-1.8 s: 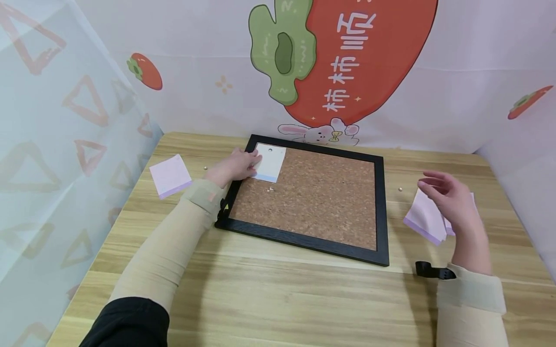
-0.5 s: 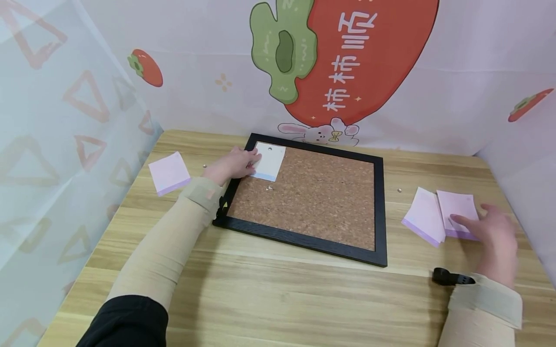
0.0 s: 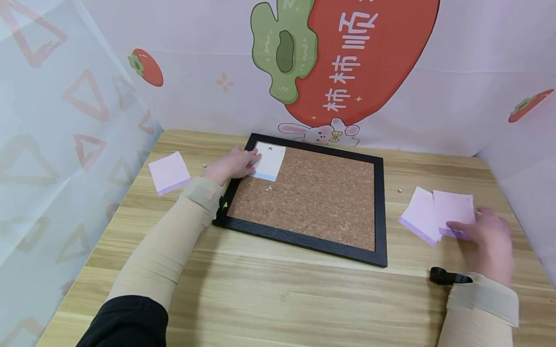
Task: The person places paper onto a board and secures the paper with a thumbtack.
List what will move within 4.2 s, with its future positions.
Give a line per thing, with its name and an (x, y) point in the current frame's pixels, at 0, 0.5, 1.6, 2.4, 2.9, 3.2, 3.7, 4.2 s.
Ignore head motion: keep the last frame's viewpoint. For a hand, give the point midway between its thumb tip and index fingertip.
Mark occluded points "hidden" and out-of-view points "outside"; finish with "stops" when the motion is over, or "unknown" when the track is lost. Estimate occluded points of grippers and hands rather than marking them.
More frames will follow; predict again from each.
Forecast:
pink note paper with purple stripe: (454, 214) (450, 212) (447, 205) (434, 195) (422, 191) (415, 189) (397, 186) (373, 182)
right hand: (465, 217) (464, 216) (468, 207) (447, 203) (435, 201) (428, 198) (411, 193) (386, 186)

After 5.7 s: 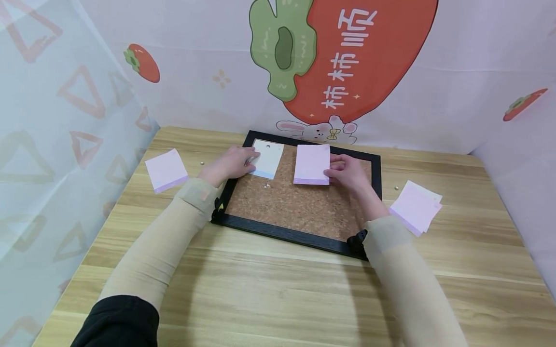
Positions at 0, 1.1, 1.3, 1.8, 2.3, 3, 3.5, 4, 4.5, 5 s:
pink note paper with purple stripe: (312, 165) (299, 164) stops
right hand: (324, 166) (311, 165) (310, 163) (306, 166) (302, 168) (301, 167) (300, 168) (300, 170) (301, 173) (341, 167)

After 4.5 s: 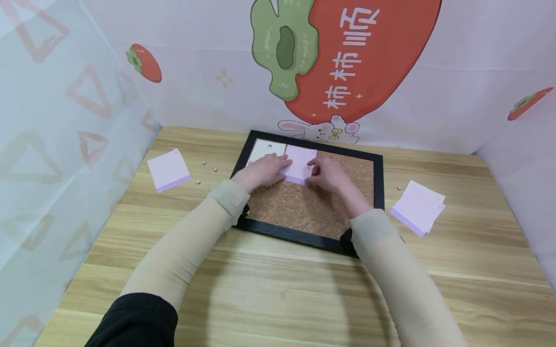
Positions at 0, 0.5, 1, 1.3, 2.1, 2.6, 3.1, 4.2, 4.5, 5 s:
right hand: (303, 173) (343, 167) (380, 169) (387, 175) (396, 187) (396, 189) (395, 189) (392, 185) stops

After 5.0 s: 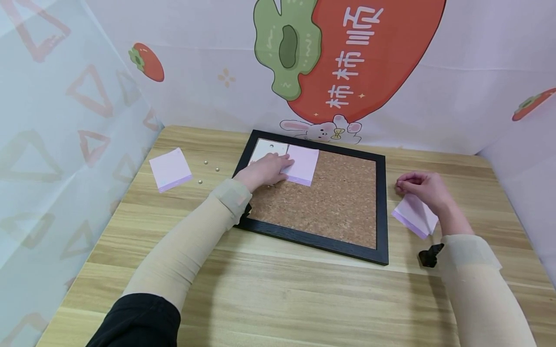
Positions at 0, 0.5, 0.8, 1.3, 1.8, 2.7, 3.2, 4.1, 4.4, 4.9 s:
small metal thumbtack: (398, 183) (393, 180) (388, 177) (386, 173) (387, 171) (382, 173) (377, 173) (364, 169) (359, 168) (350, 166)
right hand: (395, 184) (391, 181) (385, 177) (384, 173) (384, 173) (377, 175) (376, 174) (364, 168) (357, 167) (348, 165)

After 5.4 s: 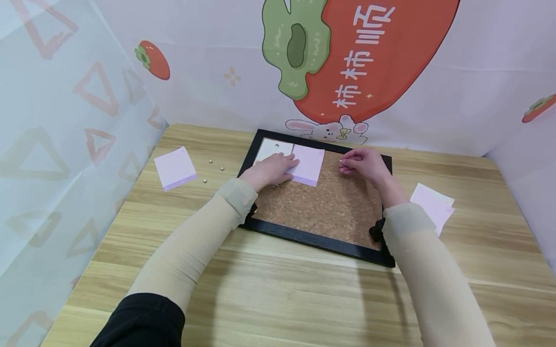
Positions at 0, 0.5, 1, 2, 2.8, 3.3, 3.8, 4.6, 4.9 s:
small metal thumbtack: (341, 161) (326, 157) (320, 155) (310, 151) stops
right hand: (338, 160) (323, 157) (316, 153) (306, 149) stops

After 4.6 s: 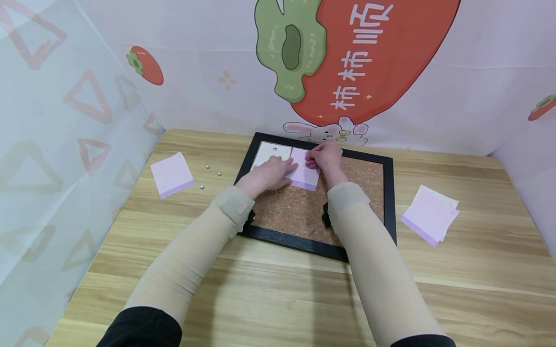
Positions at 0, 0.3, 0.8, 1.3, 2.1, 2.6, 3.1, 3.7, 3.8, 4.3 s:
right hand: (304, 152) (304, 154) (305, 153) (305, 153) (348, 178) (372, 187) (384, 200) (382, 205) stops

